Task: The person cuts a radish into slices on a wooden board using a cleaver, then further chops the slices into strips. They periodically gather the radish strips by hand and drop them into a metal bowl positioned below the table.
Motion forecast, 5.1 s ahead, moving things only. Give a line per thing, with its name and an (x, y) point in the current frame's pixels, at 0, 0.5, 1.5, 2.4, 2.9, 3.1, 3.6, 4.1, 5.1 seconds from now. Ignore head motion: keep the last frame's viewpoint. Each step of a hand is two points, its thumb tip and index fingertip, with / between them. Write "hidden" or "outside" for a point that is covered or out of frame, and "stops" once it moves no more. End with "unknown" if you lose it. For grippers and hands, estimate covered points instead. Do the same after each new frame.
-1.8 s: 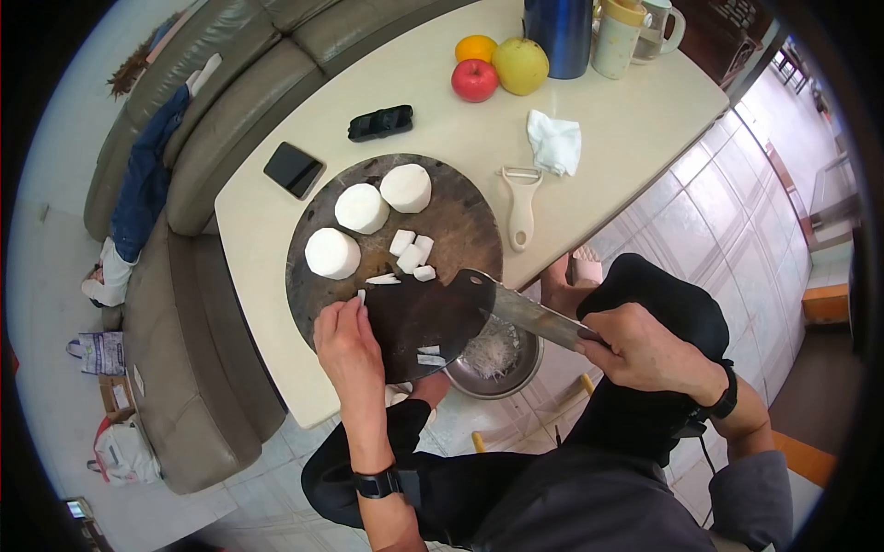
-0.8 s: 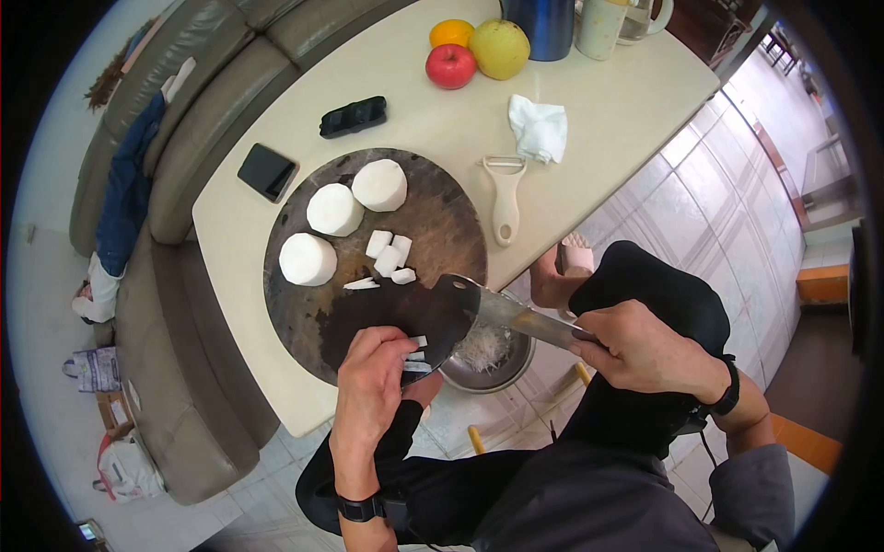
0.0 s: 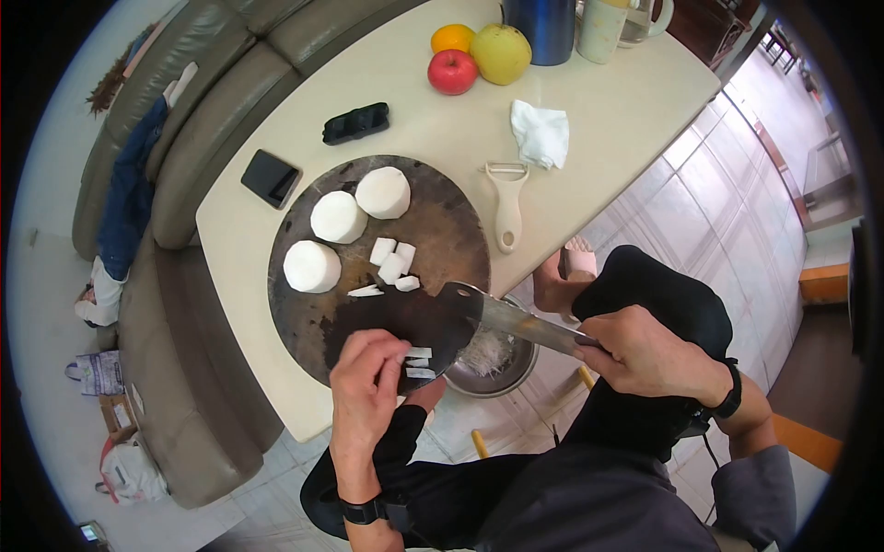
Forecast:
thin radish slice: hidden hidden (358, 302) (413, 325) (411, 319) (410, 315) (410, 315) (422, 318) (423, 331)
left hand: (396, 356)/(401, 346) (366, 309)/(367, 302) (352, 317)/(350, 310) (407, 355)/(408, 343) (410, 354)/(412, 330) (407, 351)/(409, 326) (404, 348)/(406, 334) (408, 330)/(415, 313) (410, 351)/(411, 330)

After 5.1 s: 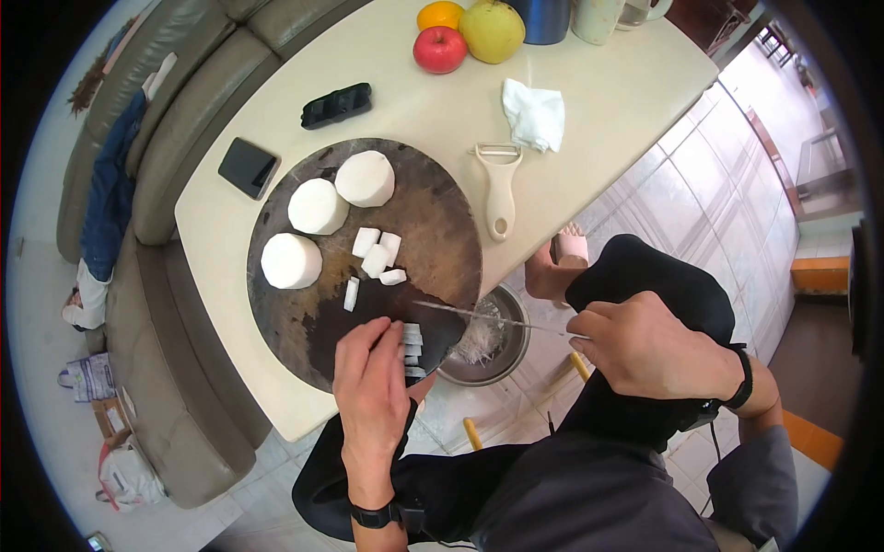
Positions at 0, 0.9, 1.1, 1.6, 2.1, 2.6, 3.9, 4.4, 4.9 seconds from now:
steel cleaver: (508, 320) (450, 348) (446, 349) (410, 342) (408, 346) (411, 348) (407, 351) (402, 344) (399, 347)
left hand: (399, 350)/(399, 328) (440, 379)/(424, 352) (440, 382)/(425, 352) (439, 380)/(424, 351) (443, 380)/(427, 350) (441, 379)/(424, 352) (436, 379)/(418, 352) (434, 382)/(420, 356) (438, 379)/(420, 360)
right hand: (584, 352)/(595, 341) (544, 373)/(545, 349) (542, 371)/(548, 352) (508, 368)/(509, 347) (509, 375)/(507, 355) (507, 376)/(512, 357) (505, 376)/(507, 356) (500, 372)/(489, 347) (494, 374)/(487, 354)

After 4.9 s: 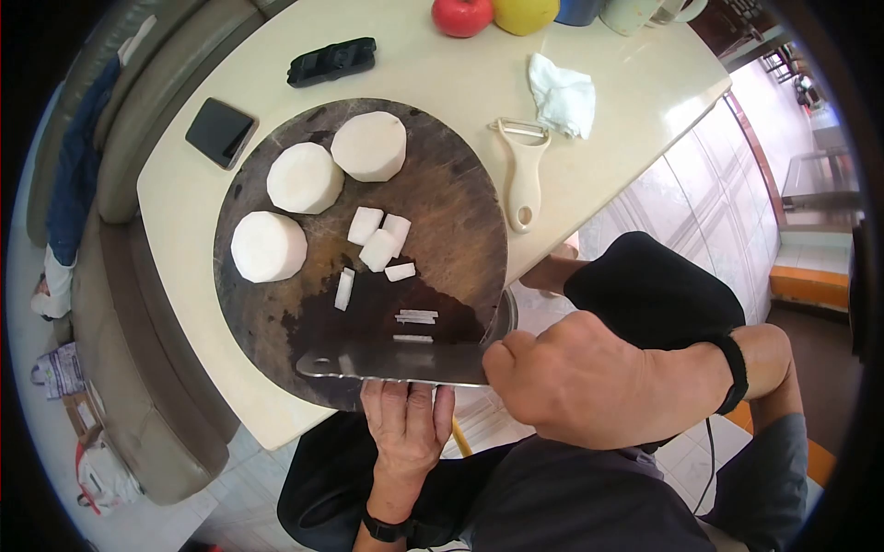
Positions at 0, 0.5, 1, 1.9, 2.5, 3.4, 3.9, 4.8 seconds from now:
steel cleaver: (412, 362) (410, 367) (421, 365) (438, 376) (429, 365) (429, 368) (424, 378) (414, 382)
right hand: (525, 392)/(522, 372) (532, 400)/(521, 378) (538, 391)/(537, 370) (549, 405)/(550, 384) (543, 393)/(540, 377) (545, 399)/(540, 379) (536, 406)/(536, 387) (538, 402)/(533, 389)

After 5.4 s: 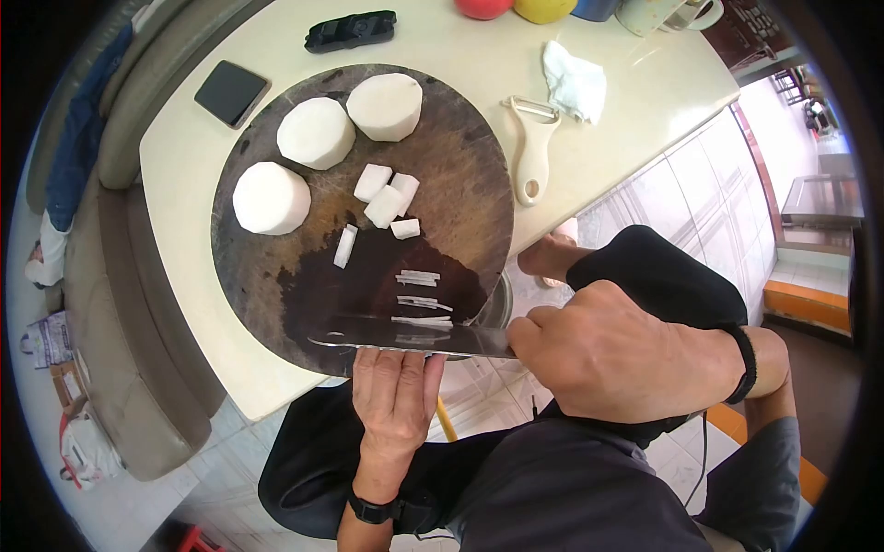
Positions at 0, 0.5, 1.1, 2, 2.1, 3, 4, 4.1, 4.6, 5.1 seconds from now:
steel cleaver: (428, 337) (424, 340) (420, 349) (435, 356) (433, 356) (438, 367) (434, 373) (437, 373) (424, 369) (417, 372)
left hand: (430, 358)/(418, 341) (431, 355)/(418, 346) (431, 359)/(417, 352) (430, 360)/(418, 359) (429, 361)/(418, 358) (418, 372)/(411, 369) (414, 375)/(413, 364) (412, 376)/(412, 363) (412, 377)/(411, 367) (414, 381)/(413, 372)
right hand: (551, 363)/(550, 348) (551, 374)/(547, 355) (541, 374)/(539, 356) (550, 385)/(553, 370) (550, 382)/(551, 366) (554, 398)/(556, 377) (550, 406)/(550, 383) (549, 404)/(549, 381) (546, 403)/(545, 381) (529, 402)/(531, 385)

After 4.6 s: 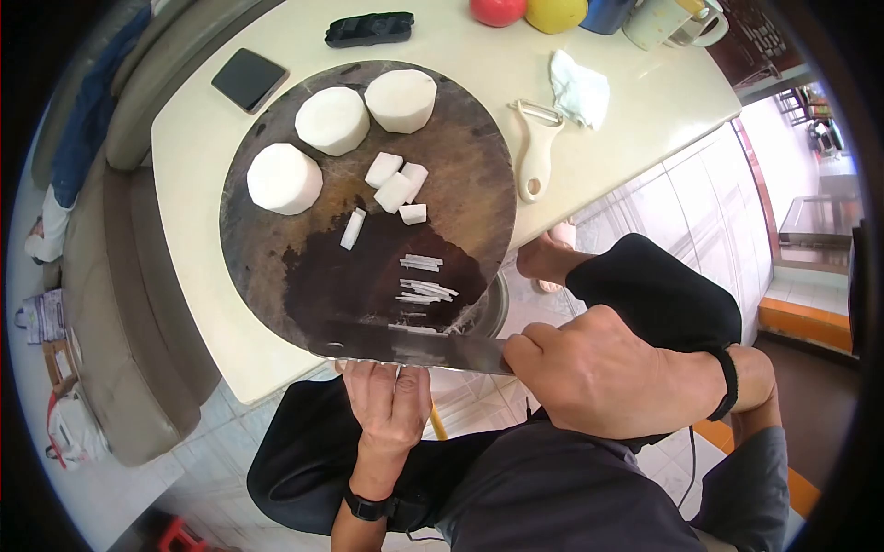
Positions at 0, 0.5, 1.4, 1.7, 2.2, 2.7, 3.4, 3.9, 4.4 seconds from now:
steel cleaver: (424, 349) (417, 352) (435, 312) (436, 384) (516, 320) (490, 321) (530, 373) (648, 308) (664, 313)
bunch of radish strips: (425, 290) (425, 290) (425, 290) (425, 290) (425, 290) (422, 296) (430, 334) hidden hidden
left hand: (410, 362)/(410, 351) (411, 366)/(411, 356) (403, 361)/(401, 344) (340, 376)/(361, 340) (389, 369)/(400, 338) (385, 346)/(401, 324) (401, 348)/(399, 342) (439, 326)/(440, 313) (456, 326)/(452, 317)
right hand: (543, 387)/(543, 364) (526, 387)/(528, 369) (537, 358)/(538, 349) (503, 439)/(530, 453) (555, 365)/(569, 364) (568, 360)/(573, 344) (575, 425)/(589, 428) (660, 373)/(658, 388) (671, 381)/(663, 392)

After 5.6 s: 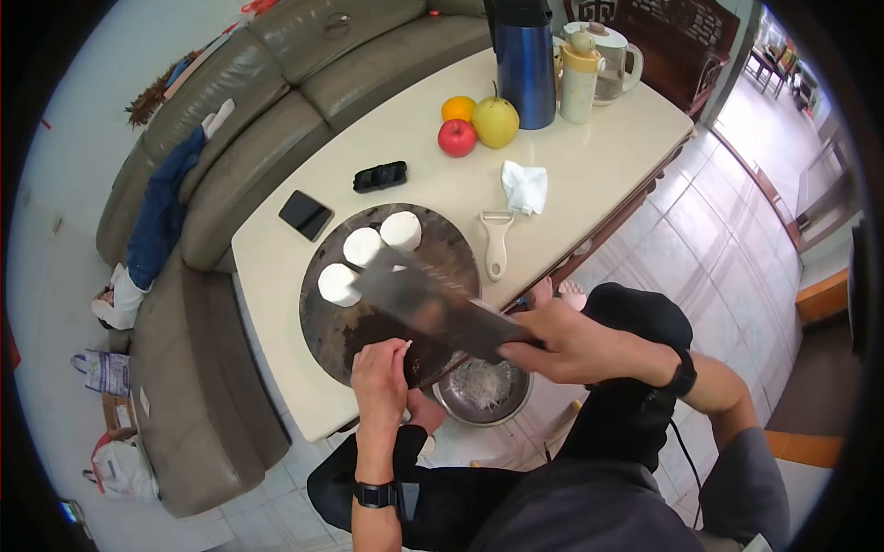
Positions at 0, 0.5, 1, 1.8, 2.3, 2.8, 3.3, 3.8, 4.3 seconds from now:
steel cleaver: (442, 310) (395, 289) (393, 299) (395, 305) (401, 304) (401, 313) (404, 315) (405, 320) (408, 322)
small stack of radish slices: (406, 346) (418, 361) (411, 363) (415, 363) (415, 362) (415, 364) (417, 371) (419, 378) (414, 379)
left hand: (401, 351)/(401, 346) (413, 382)/(416, 370) (395, 359)/(397, 346) (423, 366)/(410, 355) (406, 366)/(403, 354) (402, 369)/(408, 354) (407, 373)/(414, 361) (410, 385)/(412, 371) (395, 376)/(402, 365)
right hand: (509, 354)/(519, 348) (449, 327)/(470, 323) (447, 334)/(465, 330) (450, 341)/(467, 339) (458, 345)/(474, 337) (459, 350)/(474, 341) (460, 351)/(475, 343) stops

